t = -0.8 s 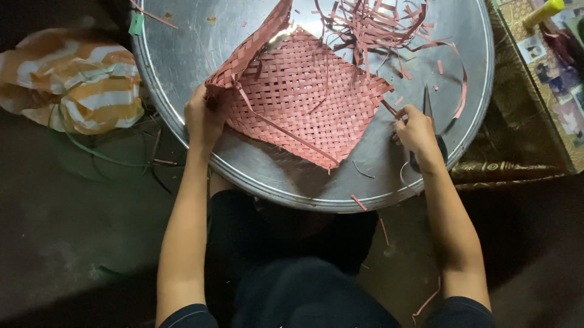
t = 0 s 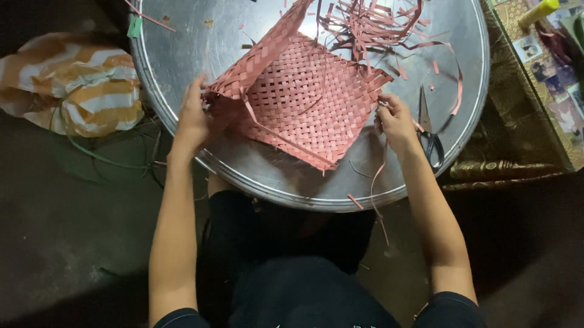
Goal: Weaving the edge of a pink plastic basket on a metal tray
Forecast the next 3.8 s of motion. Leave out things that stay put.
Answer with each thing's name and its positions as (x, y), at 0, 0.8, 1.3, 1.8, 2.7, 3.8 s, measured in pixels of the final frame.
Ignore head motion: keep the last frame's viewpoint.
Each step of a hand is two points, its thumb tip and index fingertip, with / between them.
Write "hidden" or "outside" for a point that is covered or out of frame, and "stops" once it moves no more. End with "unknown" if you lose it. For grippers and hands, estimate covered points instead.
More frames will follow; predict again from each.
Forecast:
pink woven plastic basket: (294, 96) (268, 91) (267, 101) (265, 101) (259, 97) (260, 104)
thin pink plastic weaving strip: (380, 168) (367, 175) (361, 178) (356, 175) (353, 177) (373, 177)
left hand: (217, 118)/(203, 76) (350, 93)/(352, 86) (346, 95)/(351, 103) (346, 91)/(345, 88) (334, 86)/(334, 81) (348, 119)/(350, 117)
right hand: (379, 108)/(375, 97) (366, 119)/(358, 109) (356, 123)/(347, 116) (354, 122)/(345, 111) (352, 120)/(346, 110) (347, 134)/(347, 133)

